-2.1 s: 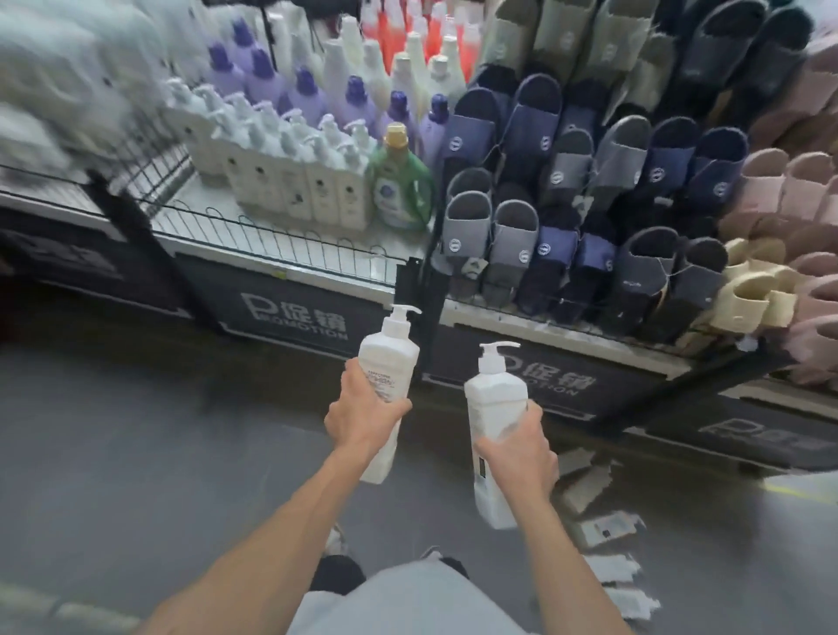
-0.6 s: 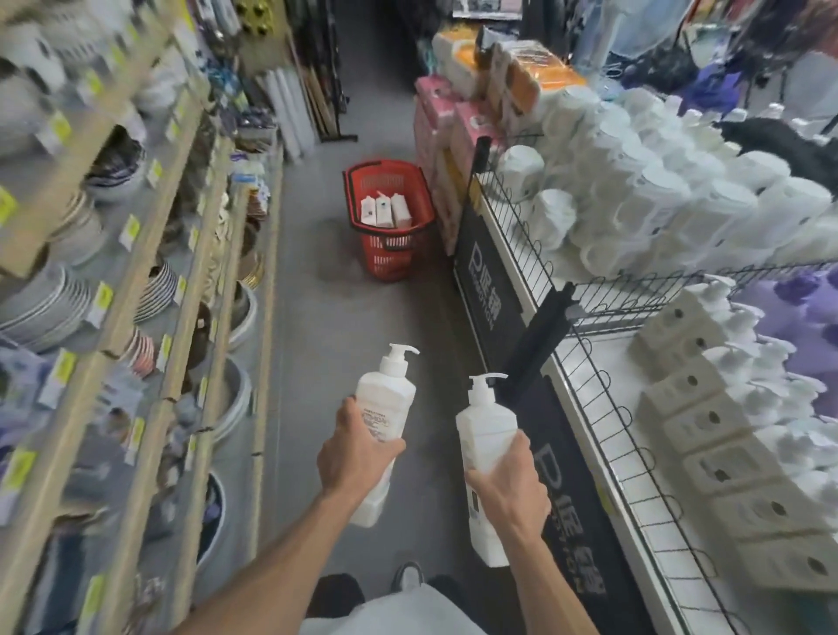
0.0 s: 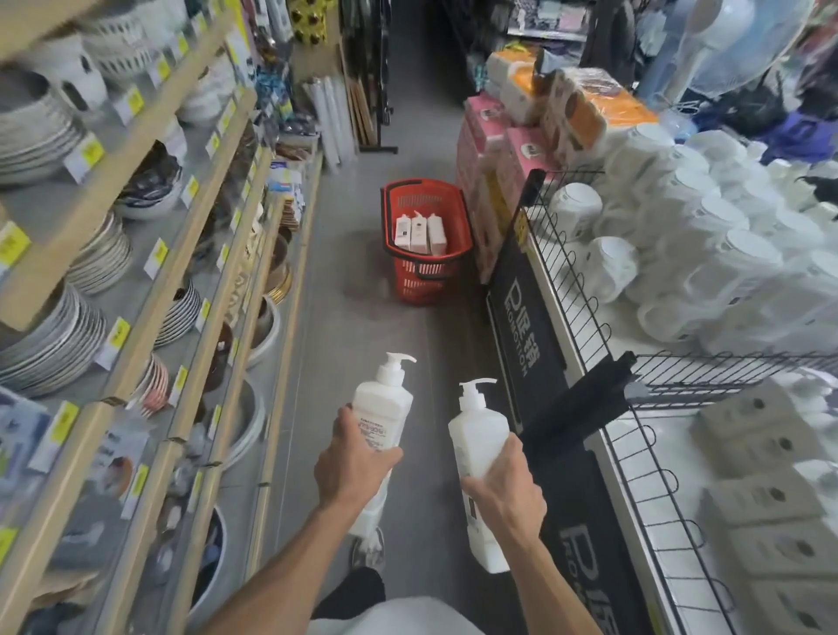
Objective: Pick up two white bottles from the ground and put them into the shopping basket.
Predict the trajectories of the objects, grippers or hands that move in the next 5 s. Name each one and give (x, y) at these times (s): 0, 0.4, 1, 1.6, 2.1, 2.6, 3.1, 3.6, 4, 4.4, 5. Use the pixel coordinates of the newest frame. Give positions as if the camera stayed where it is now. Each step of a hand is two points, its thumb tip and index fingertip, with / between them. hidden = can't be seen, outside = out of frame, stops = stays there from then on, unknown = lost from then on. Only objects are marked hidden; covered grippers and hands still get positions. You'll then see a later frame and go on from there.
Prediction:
white pump bottle: (376, 448) (357, 373) (356, 284) (349, 218) (346, 174) (380, 132) (413, 115) (431, 114) (437, 145) (430, 196) (426, 234)
white pump bottle: (483, 479) (451, 404) (438, 308) (416, 239) (405, 198) (421, 164) (437, 150) (440, 152) (439, 186) (431, 225) (424, 258)
left hand: (395, 449)/(355, 417) (373, 370)/(339, 346) (374, 276)/(343, 262) (363, 211)/(338, 199) (359, 169)/(339, 157) (389, 132)/(375, 121) (419, 114)/(415, 103) (435, 113)/(439, 106) (440, 143)/(446, 138) (433, 195)/(438, 188) (431, 234)/(434, 227)
right hand: (462, 469)/(500, 448) (426, 391)/(465, 371) (419, 292)/(448, 273) (398, 219)/(424, 209) (386, 175)/(415, 167) (405, 140)/(429, 138) (426, 122)/(449, 127) (435, 125)/(451, 132) (439, 159)/(452, 172) (435, 201)/(446, 216) (429, 237)/(437, 252)

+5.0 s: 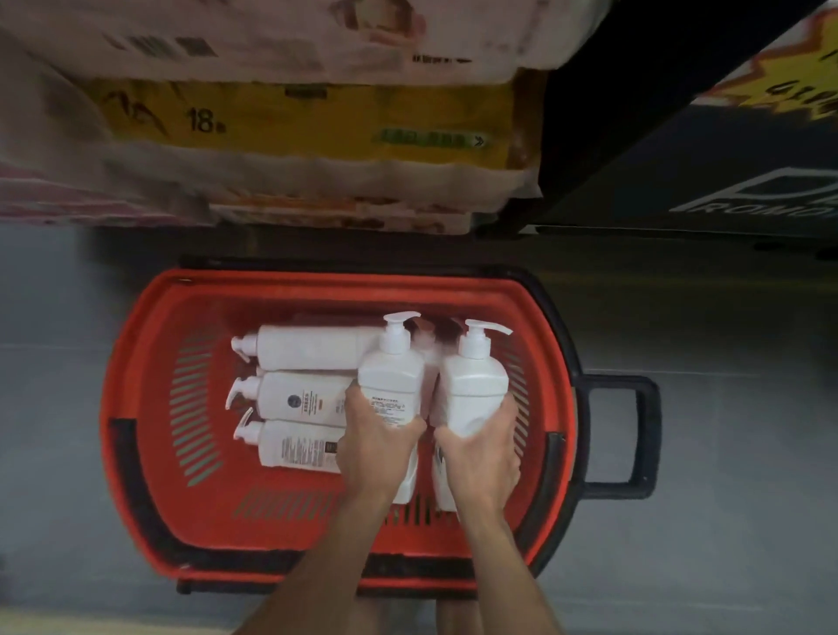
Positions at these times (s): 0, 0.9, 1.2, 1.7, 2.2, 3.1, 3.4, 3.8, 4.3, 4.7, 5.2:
white pump bottle: (390, 412) (410, 395) (410, 390) (411, 397) (415, 424) (415, 424) hidden hidden hidden hidden hidden
white pump bottle: (470, 416) (466, 399) (465, 396) (459, 395) (454, 411) (454, 411) hidden hidden hidden hidden hidden
left hand: (424, 411)/(368, 387) (436, 394)/(389, 380) (437, 395)/(389, 379) (414, 414)/(392, 388) (399, 497)/(421, 423) unknown
right hand: (441, 422)/(499, 395) (430, 401)/(487, 383) (432, 400)/(490, 382) (442, 429)/(481, 398) (487, 551)/(509, 503) unknown

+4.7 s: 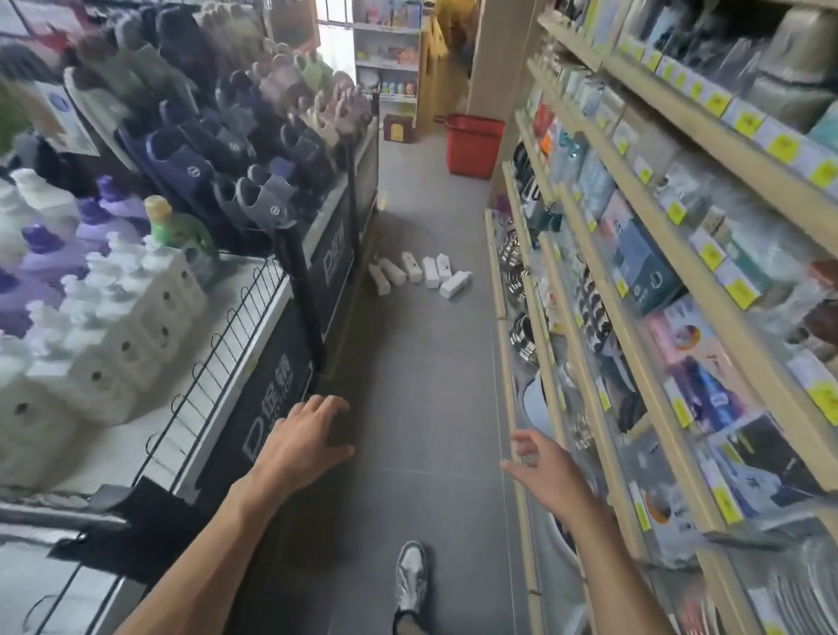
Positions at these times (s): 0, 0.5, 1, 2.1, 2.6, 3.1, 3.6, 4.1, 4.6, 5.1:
white pump bottle: (380, 279) (380, 279) (380, 279) (380, 279) (380, 279) (380, 279) (380, 279) (377, 278) (376, 285) (377, 252)
white pump bottle: (393, 271) (393, 271) (393, 271) (393, 271) (393, 271) (393, 271) (393, 271) (387, 271) (388, 273) (396, 245)
left hand: (358, 443)/(349, 399) (390, 294)/(386, 267) (392, 224)/(389, 203) (402, 152)/(399, 140) (387, 147)/(384, 139) (384, 193)/(380, 186) (382, 254)/(377, 249) (383, 270)/(368, 268) (383, 276)/(366, 277) (384, 243)/(368, 243)
right hand: (498, 461)/(507, 440) (486, 306)/(492, 295) (465, 232)/(470, 225) (439, 149)/(441, 147) (416, 143)/(417, 143) (401, 185)/(402, 185) (392, 246)/(392, 243) (386, 266)/(388, 258) (382, 267)/(390, 263) (391, 238)/(399, 231)

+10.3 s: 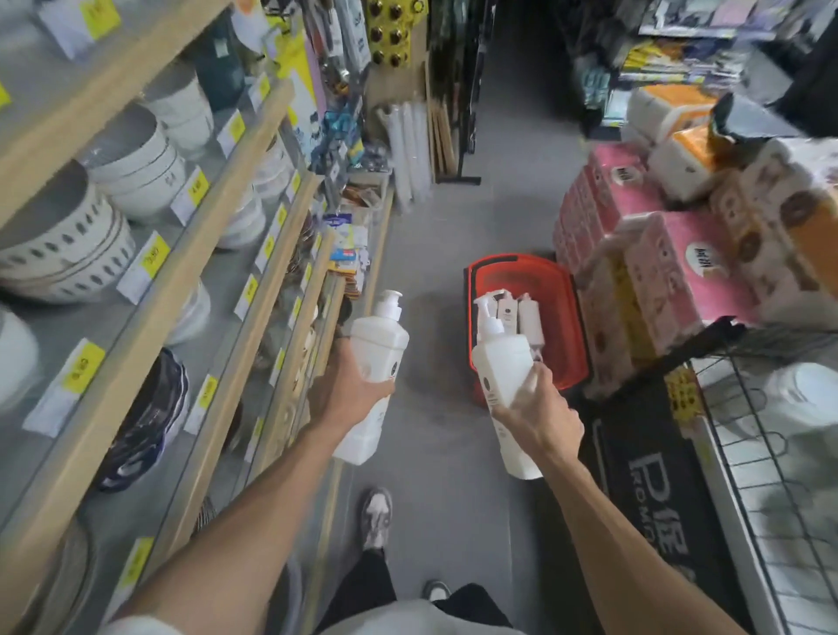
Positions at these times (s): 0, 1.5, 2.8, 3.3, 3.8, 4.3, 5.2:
white pump bottle: (371, 380) (497, 264) (504, 321) (507, 325) (511, 328) (516, 321) (511, 329)
white pump bottle: (509, 393) (562, 272) (542, 308) (540, 309) (541, 309) (542, 308) (571, 240)
left hand: (393, 383)/(352, 352) (518, 247)/(504, 228) (523, 303)/(507, 294) (529, 305)/(510, 300) (532, 308)/(507, 301) (525, 305)/(518, 296) (569, 232)/(586, 223)
right hand: (494, 401)/(533, 368) (546, 271)/(580, 263) (533, 311)/(555, 304) (532, 308)/(553, 307) (531, 307)/(554, 308) (535, 315)/(552, 309) (602, 246)/(613, 241)

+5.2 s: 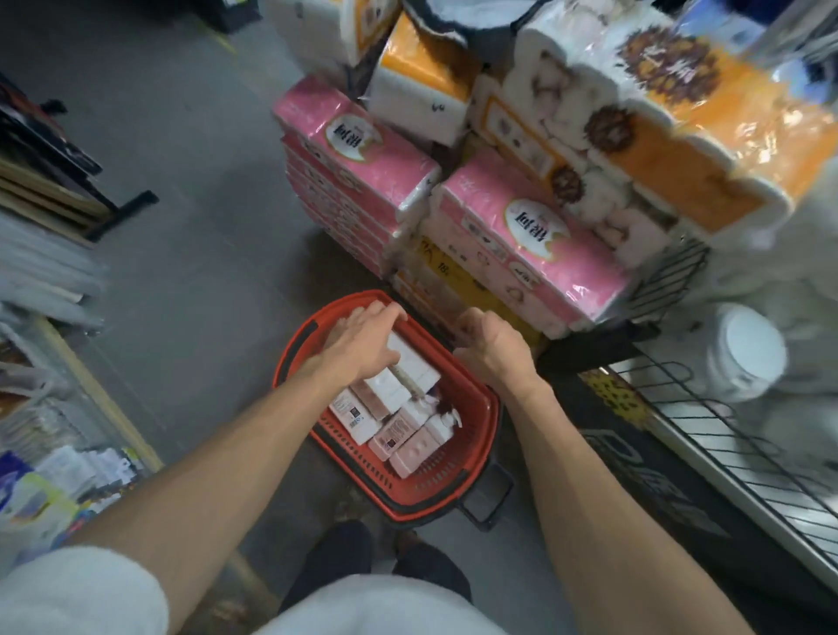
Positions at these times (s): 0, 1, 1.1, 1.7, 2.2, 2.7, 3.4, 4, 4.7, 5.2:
left hand: (398, 355)/(405, 318) (693, 611)/(765, 576) outside outside outside unknown
right hand: (460, 352)/(462, 325) outside outside outside unknown

